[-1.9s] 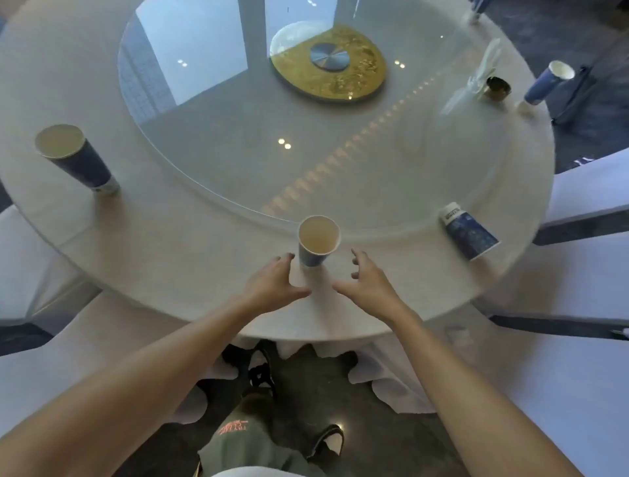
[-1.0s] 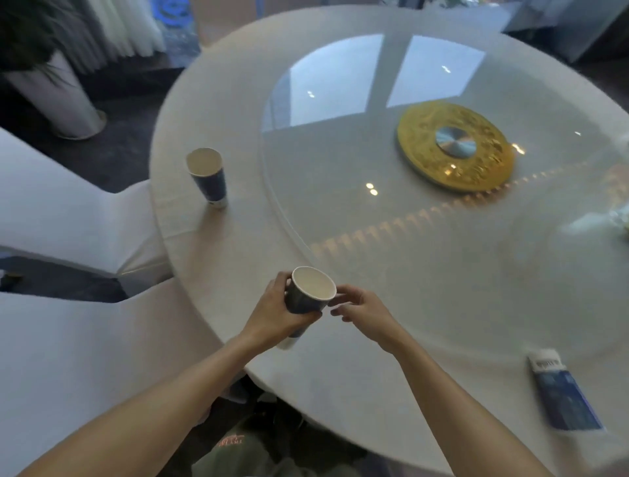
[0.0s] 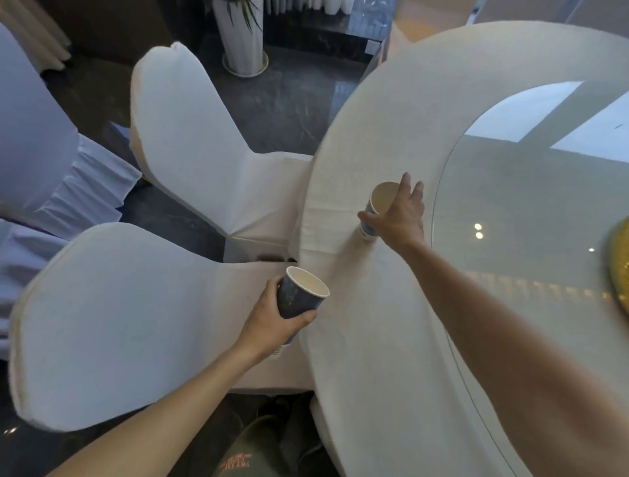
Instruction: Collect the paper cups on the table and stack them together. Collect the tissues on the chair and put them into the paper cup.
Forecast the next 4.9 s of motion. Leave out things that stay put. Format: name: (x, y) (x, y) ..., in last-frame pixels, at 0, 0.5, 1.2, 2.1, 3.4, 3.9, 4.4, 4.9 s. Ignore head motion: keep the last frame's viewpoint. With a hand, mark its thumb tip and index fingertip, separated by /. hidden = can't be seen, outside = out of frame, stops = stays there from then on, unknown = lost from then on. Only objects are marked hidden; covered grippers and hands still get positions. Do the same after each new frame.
blue paper cup: (299, 295) (352, 284) outside outside outside outside outside outside
blue paper cup: (379, 208) (421, 241) outside outside outside outside outside outside
left hand: (315, 312)/(291, 278) (369, 309)/(346, 271) outside outside outside outside outside outside
right hand: (363, 214)/(407, 176) (432, 233)/(458, 220) outside outside outside outside outside outside

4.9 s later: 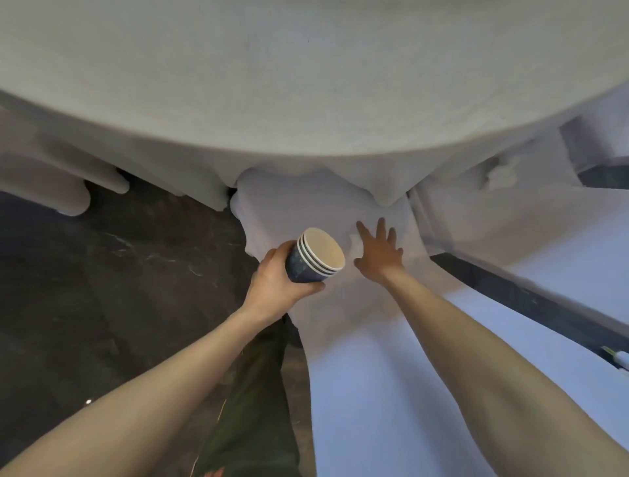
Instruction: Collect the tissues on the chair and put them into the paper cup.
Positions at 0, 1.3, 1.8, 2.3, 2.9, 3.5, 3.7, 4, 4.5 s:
blue paper cup: (303, 265) outside outside outside (602, 222) (516, 226) (531, 222) (619, 198) outside
blue paper cup: (312, 260) outside outside outside (603, 213) (518, 218) (534, 214) (623, 189) outside
blue paper cup: (321, 251) outside outside outside (572, 197) (503, 207) (520, 203) (601, 179) outside
crumpled white tissue: (355, 242) outside hidden hidden hidden hidden hidden hidden hidden
crumpled white tissue: (501, 177) (501, 177) (501, 177) (501, 177) (501, 177) (501, 177) (524, 204) outside outside
left hand: (325, 284)/(302, 242) outside outside outside outside/(576, 207) (547, 227)/(499, 210) (561, 225)/(512, 204) outside/(595, 179) outside
right hand: (360, 260)/(360, 222) outside outside outside (625, 195)/(590, 144) (504, 197)/(483, 178) (522, 195)/(508, 193) (619, 143)/(612, 145) outside

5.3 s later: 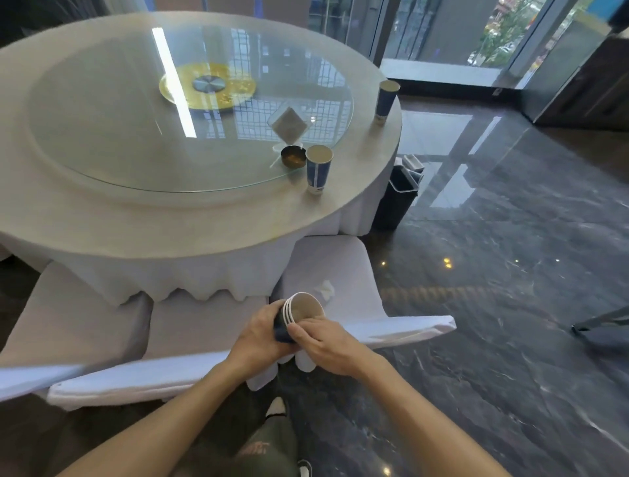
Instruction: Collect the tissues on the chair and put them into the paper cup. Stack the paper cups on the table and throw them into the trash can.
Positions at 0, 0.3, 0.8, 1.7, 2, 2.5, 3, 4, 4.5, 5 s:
blue paper cup: (285, 326) (302, 287) (302, 283) (299, 304) (312, 288) (354, 258) (401, 256) (375, 238) (383, 216) (384, 213)
blue paper cup: (290, 319) (306, 283) (304, 279) (301, 301) (314, 286) (357, 255) (401, 251) (375, 233) (381, 212) (381, 209)
blue paper cup: (304, 310) (314, 276) (310, 273) (304, 295) (318, 280) (362, 251) (407, 244) (373, 224) (375, 205) (375, 203)
blue paper cup: (317, 169) (317, 169) (317, 169) (317, 169) (317, 169) (317, 169) (317, 169) (317, 169) (317, 169) (332, 172)
crumpled white tissue: (277, 272) (313, 275) (310, 267) (304, 285) (319, 270) hidden hidden hidden hidden hidden
crumpled white tissue: (325, 290) (325, 290) (325, 290) (329, 313) (342, 281) (369, 245) (371, 239) (374, 228) (378, 207) (378, 205)
left hand: (307, 344)/(293, 304) (319, 304)/(302, 274) (315, 294)/(299, 273) (311, 307)/(290, 295) (324, 295)/(307, 280) (368, 269)/(354, 250) (421, 262)/(402, 245) (393, 235)/(364, 233) (397, 207)/(369, 216) (396, 205)/(372, 213)
right hand: (292, 322)/(294, 340) (331, 275)/(331, 263) (345, 275)/(346, 247) (335, 308)/(330, 309) (343, 281)/(339, 280) (366, 244)/(368, 243) (408, 242)/(404, 259) (369, 186)/(359, 173) (333, 175)/(311, 147) (340, 174)/(328, 162)

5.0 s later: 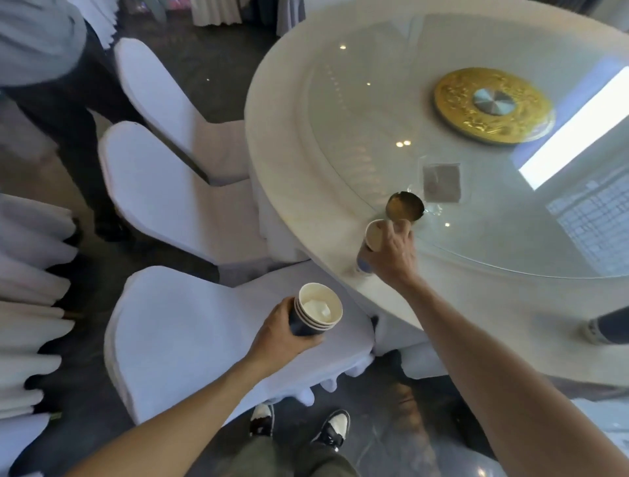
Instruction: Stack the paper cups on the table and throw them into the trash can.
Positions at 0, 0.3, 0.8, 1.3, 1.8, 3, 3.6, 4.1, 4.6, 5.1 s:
blue paper cup: (306, 320) (322, 298) (454, 335) (578, 421) outside outside outside outside outside hidden
blue paper cup: (312, 315) (327, 288) (460, 304) (586, 404) outside outside outside outside outside hidden
blue paper cup: (319, 305) (333, 278) (460, 288) (583, 386) outside outside outside outside outside outside
blue paper cup: (372, 246) (389, 300) (428, 406) (556, 473) (614, 447) (628, 334) outside outside outside hidden
blue paper cup: (609, 328) (609, 328) (609, 328) (609, 328) (609, 328) outside outside outside outside hidden
crumpled white tissue: (318, 310) (332, 282) (467, 291) (598, 395) outside outside outside outside outside outside
left hand: (324, 338)/(305, 304) (341, 311)/(322, 279) (485, 343)/(451, 289) (600, 445)/(572, 385) (626, 451)/(624, 396) outside outside outside outside outside
right hand: (364, 252)/(381, 234) (377, 296)/(418, 267) (419, 399)/(472, 354) (548, 445)/(603, 411) outside outside outside outside outside outside

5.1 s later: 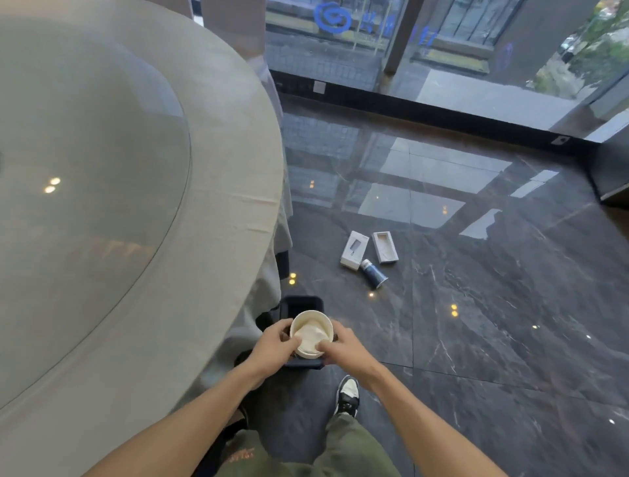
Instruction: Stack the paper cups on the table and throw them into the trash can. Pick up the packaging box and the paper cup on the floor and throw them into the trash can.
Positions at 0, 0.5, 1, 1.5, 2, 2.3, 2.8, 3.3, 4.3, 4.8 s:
blue paper cup: (312, 332) (317, 342) (301, 345) (302, 342) (304, 317) stops
crumpled white tissue: (312, 337) (317, 342) (302, 346) (301, 343) hidden hidden hidden hidden hidden hidden
white printed packaging box: (355, 250) (355, 250) (355, 250) (355, 250) (355, 250) (355, 250) (355, 250) (355, 250) (357, 250) (360, 235)
white inner box tray: (385, 247) (385, 247) (385, 247) (385, 247) (385, 247) (385, 247) (385, 247) (385, 247) (383, 248) (382, 226)
left hand: (301, 339)/(304, 326) (307, 343)/(303, 342) (292, 351)/(298, 352) (296, 351)/(299, 353) (308, 328)/(304, 324) (354, 291)/(341, 283) (404, 243)/(383, 230) (385, 212)/(363, 206) (361, 250)/(346, 246) (363, 232)/(353, 232)
right hand: (323, 350)/(318, 330) (330, 344)/(321, 333) (316, 348)/(308, 346) (313, 341)/(311, 342) (331, 325)/(324, 329) (375, 304)/(373, 299) (416, 249)/(423, 233) (408, 217)/(417, 207) (387, 250)/(391, 248) (386, 230)/(387, 231)

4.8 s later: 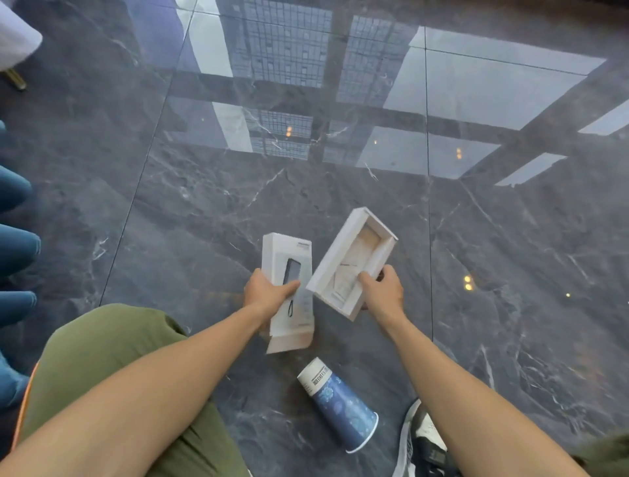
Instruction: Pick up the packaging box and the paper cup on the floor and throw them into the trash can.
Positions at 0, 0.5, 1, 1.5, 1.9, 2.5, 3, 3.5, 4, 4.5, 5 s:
blue paper cup: (340, 406) (340, 406) (346, 386) outside hidden hidden hidden hidden hidden hidden hidden
white printed packaging box: (289, 290) (273, 280) (271, 273) (88, 394) hidden hidden hidden hidden hidden hidden hidden
white inner box tray: (352, 263) (300, 278) (301, 275) (231, 426) hidden hidden hidden hidden hidden hidden hidden
left hand: (297, 282)/(273, 280) (297, 272)/(274, 266) (297, 260)/(272, 257) (213, 391)/(117, 343) unknown
right hand: (363, 276)/(367, 276) (337, 296)/(337, 303) (323, 360)/(341, 355) (412, 388)/(408, 406) unknown

